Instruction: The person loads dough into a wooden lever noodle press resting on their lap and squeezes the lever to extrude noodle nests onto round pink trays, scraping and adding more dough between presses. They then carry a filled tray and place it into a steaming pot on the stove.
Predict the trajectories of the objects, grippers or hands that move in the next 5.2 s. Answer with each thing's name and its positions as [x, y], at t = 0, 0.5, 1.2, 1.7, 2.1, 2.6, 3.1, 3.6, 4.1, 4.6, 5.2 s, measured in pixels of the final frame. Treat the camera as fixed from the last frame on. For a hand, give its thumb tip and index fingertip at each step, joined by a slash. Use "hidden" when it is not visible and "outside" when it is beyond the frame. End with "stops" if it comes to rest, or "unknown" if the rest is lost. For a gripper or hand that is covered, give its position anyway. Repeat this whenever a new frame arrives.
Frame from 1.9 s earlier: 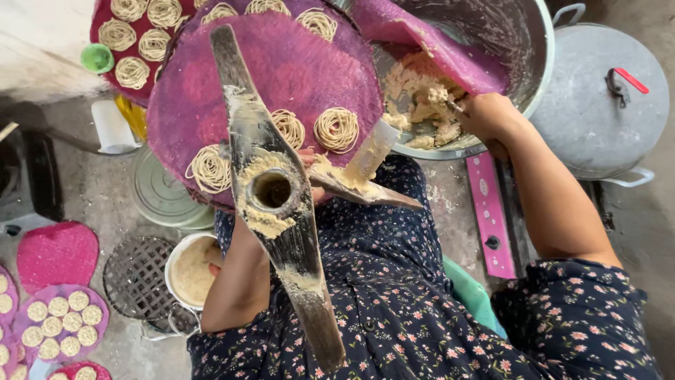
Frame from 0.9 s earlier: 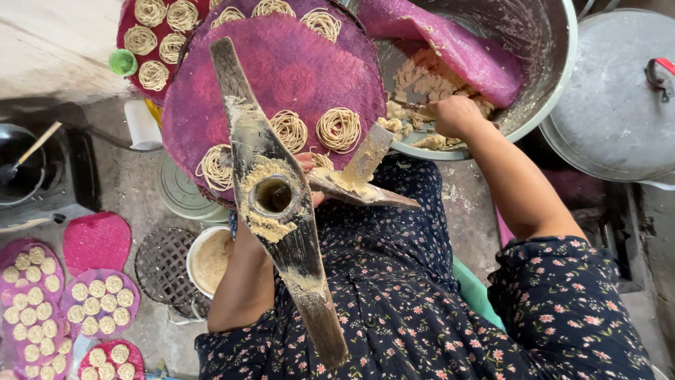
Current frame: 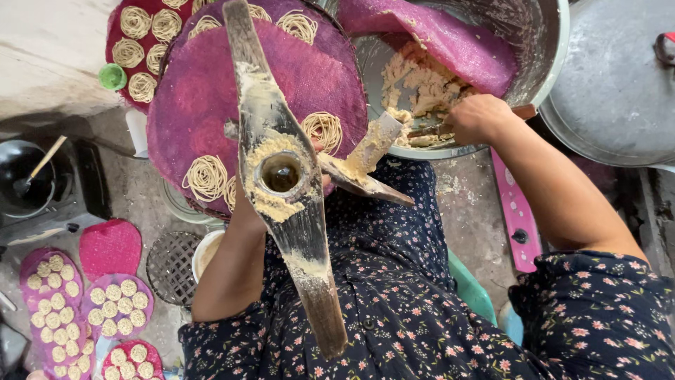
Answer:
wooden noodle press half with metal barrel: [281, 174] [315, 81] [358, 67] [320, 79] [361, 96] [391, 75] [395, 87] [387, 74] [375, 62] [400, 84] [350, 63]
wooden noodle press half with white plunger: [356, 177] [384, 123] [407, 114] [376, 128] [383, 159] [385, 132] [387, 147] [385, 137] [382, 131] [388, 150] [386, 133]
long wooden spatula: [462, 126] [469, 113] [456, 117] [457, 112] [526, 80] [474, 87] [492, 60] [537, 35] [551, 11] [487, 59] [470, 87]
left hand: [295, 170]/[309, 145] [336, 96]/[348, 60] [384, 98]/[388, 56] [349, 107]/[351, 66] [364, 120]/[358, 92] [378, 91]/[375, 79] [384, 98]/[379, 94] [366, 90]/[364, 85] [364, 83]/[365, 72] [376, 101]/[374, 94] [364, 75]/[366, 57]
right hand: [468, 128]/[460, 130] [469, 117]/[471, 117] [437, 124]/[437, 119] [462, 116]/[455, 109] [553, 97]/[539, 82] [495, 107]/[497, 80] [434, 89]/[428, 84] [487, 47]/[514, 36] [497, 24]/[536, 1] [416, 94]/[427, 82] [463, 97]/[477, 78]

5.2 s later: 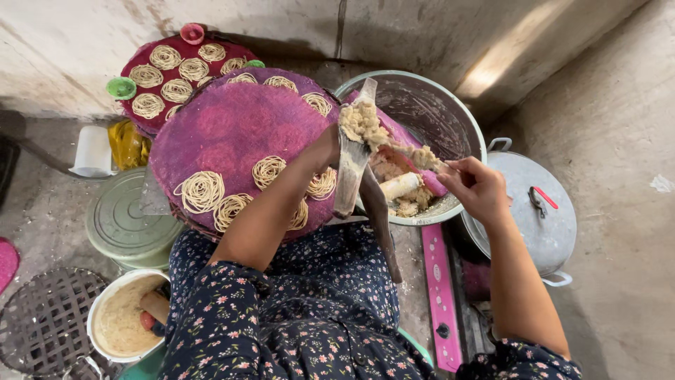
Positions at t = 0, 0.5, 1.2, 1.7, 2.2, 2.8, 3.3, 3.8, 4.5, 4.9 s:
wooden noodle press half with metal barrel: [356, 133] [398, 163] [381, 153] [378, 154] [372, 145] [374, 146] [367, 147] [304, 123] [225, 96] [185, 153]
wooden noodle press half with white plunger: [372, 195] [373, 208] [371, 204] [366, 205] [390, 229] [390, 239] [382, 214] [361, 195] [344, 144] [296, 244]
long wooden spatula: [447, 170] [497, 158] [506, 142] [488, 151] [440, 185] [437, 176] [442, 178] [458, 188] [451, 202] [399, 205]
left hand: [367, 144]/[368, 134] [378, 174]/[376, 162] [370, 163]/[369, 156] [365, 163]/[362, 160] [371, 156]/[367, 152] [370, 160]/[366, 156] [365, 158]/[360, 148] [333, 152]/[341, 134] [265, 97]/[272, 66] [204, 169]/[221, 128]
right hand: [442, 176]/[452, 166] [465, 164]/[489, 167] [470, 147]/[483, 140] [449, 161]/[458, 154] [432, 190]/[437, 187] [429, 184]/[436, 182] [434, 185]/[442, 184] [456, 196]/[460, 194] [448, 205]/[458, 197] [366, 246]/[295, 232]

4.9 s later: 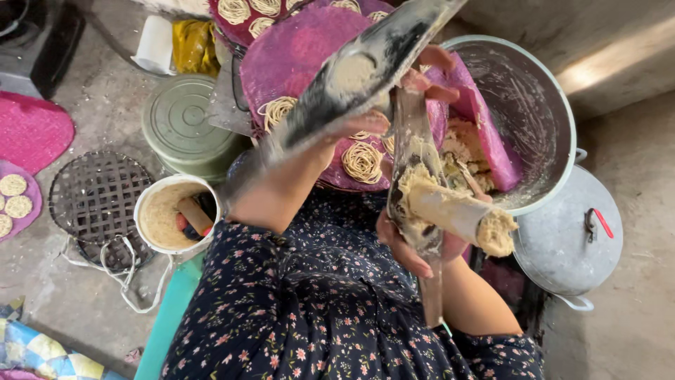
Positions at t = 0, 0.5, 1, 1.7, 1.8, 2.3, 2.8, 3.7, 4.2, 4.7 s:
wooden noodle press half with metal barrel: [353, 76] [312, 151] [287, 171] [151, 227] [136, 233] [177, 211] [282, 108] [430, 109] [435, 103] [430, 96]
wooden noodle press half with white plunger: [416, 195] [420, 161] [313, 162] [32, 188] [5, 196] [52, 167] [343, 123] [479, 100] [486, 108] [478, 102]
round woven tray with purple-pink mesh: [332, 93] [332, 93] [332, 93] [334, 91] [336, 96] [343, 91] [348, 59] stops
left hand: [363, 98]/[400, 60] [320, 170]/[320, 142] [310, 191]/[306, 166] [136, 188]/[136, 148] [121, 191]/[122, 149] [155, 162]/[154, 125] [316, 153]/[300, 113] outside unknown
right hand: [474, 215]/[396, 183] [368, 209]/[455, 145] [302, 242]/[328, 163] [424, 144]/[416, 149] [419, 163]/[412, 168] [380, 190]/[370, 192] [454, 190]/[395, 164] [498, 169]/[455, 167] [507, 187]/[473, 182] [504, 202]/[479, 190]

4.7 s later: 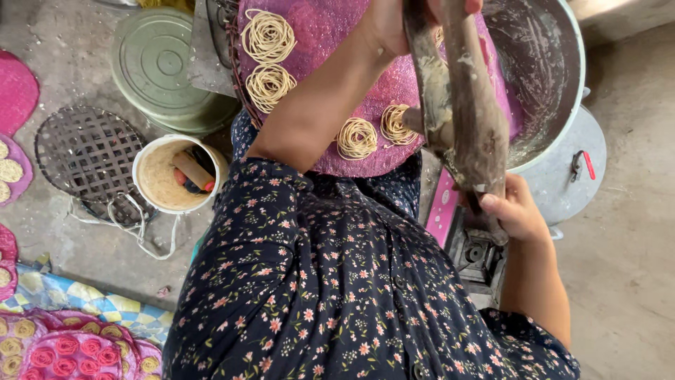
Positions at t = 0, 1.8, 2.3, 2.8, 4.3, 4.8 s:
wooden noodle press half with metal barrel: [435, 111] [402, 65] [411, 75] [401, 76] [433, 32] [443, 27]
wooden noodle press half with white plunger: [477, 121] [438, 66] [446, 79] [434, 85] [462, 29] [470, 18]
right hand: [489, 201]/[471, 181] [461, 120]/[445, 121] [473, 141]/[462, 135] [456, 146]/[451, 143] [487, 79]/[465, 97] [493, 78]/[482, 80]

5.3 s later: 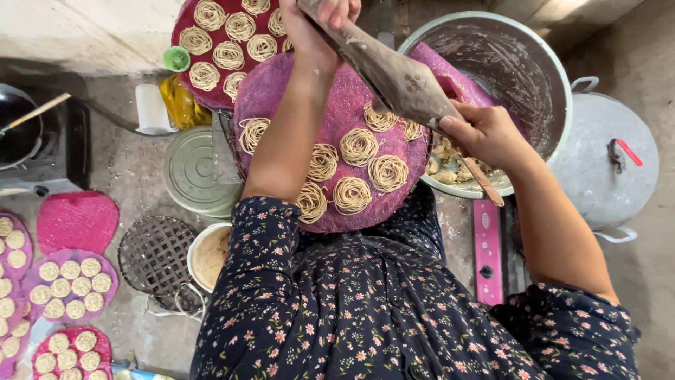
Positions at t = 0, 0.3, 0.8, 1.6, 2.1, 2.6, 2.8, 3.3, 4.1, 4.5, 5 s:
wooden noodle press half with metal barrel: [392, 97] [402, 112] [413, 104] [412, 89] [439, 140] [337, 152] [295, 155] [213, 195] [170, 231] [216, 197] [324, 177]
wooden noodle press half with white plunger: [409, 84] [423, 103] [428, 88] [435, 82] [486, 146] [554, 140] [460, 117] [324, 152] [266, 169] [335, 173] [392, 192]
long wooden spatula: [477, 174] [477, 174] [477, 174] [477, 174] [477, 174] [477, 174] [477, 174] [477, 174] [475, 162] [465, 149] [485, 144]
left hand: outside/[315, 9] [323, 0]/[357, 18] [395, 77]/[406, 101] [423, 97]/[411, 80] [429, 154]/[420, 146] [363, 162]/[366, 128] [341, 160]/[319, 118] [244, 187]/[224, 167] [183, 221]/[168, 199] [268, 191]/[249, 164] [359, 191]/[359, 162]
right hand: [445, 121]/[442, 105] [457, 139]/[453, 123] [456, 129]/[449, 122] [450, 125]/[445, 124] [451, 157]/[459, 133] [610, 148]/[625, 142] [530, 142]/[544, 139] [401, 132]/[401, 118] [430, 123]/[425, 114] [466, 159]/[475, 154] [489, 155]/[489, 158]

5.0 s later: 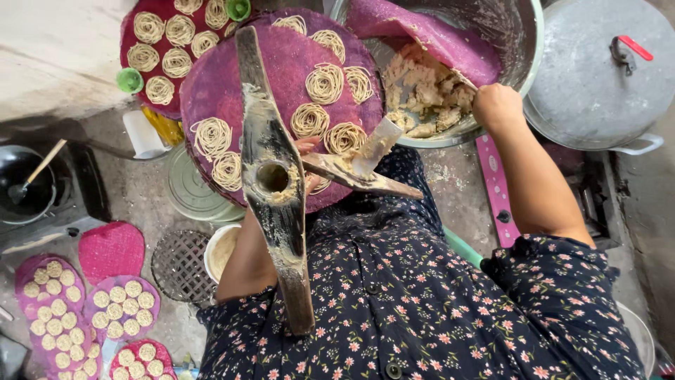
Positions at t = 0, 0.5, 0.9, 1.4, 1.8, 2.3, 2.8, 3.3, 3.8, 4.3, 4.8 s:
wooden noodle press half with metal barrel: [272, 177] [284, 171] [278, 176] [281, 180] [287, 182] [293, 170] [412, 82] [425, 81] [406, 49] [425, 64] [416, 45]
wooden noodle press half with white plunger: [356, 176] [363, 171] [360, 177] [361, 176] [365, 180] [364, 174] [425, 135] [402, 132] [409, 120] [411, 126] [411, 116]
long wooden spatula: [471, 88] [462, 70] [448, 83] [463, 95] [464, 118] [482, 123] [532, 66] [552, 14] outside [517, 25] outside
left hand: [319, 183]/[308, 152] [325, 179]/[316, 149] [324, 177]/[313, 150] [323, 182]/[315, 154] [327, 186]/[321, 156] [332, 171]/[327, 147] [409, 92]/[405, 73] [406, 91]/[410, 79] [397, 65]/[395, 68] [404, 69]/[401, 68] [397, 71]/[397, 64]
right hand: [482, 99]/[485, 103] [459, 77]/[462, 80] [435, 95]/[446, 97] [455, 104]/[471, 106] [446, 124]/[473, 128] [498, 127]/[496, 125] [550, 88]/[524, 80] [518, 53]/[518, 34] outside [481, 47]/[474, 34] [518, 23]/outside

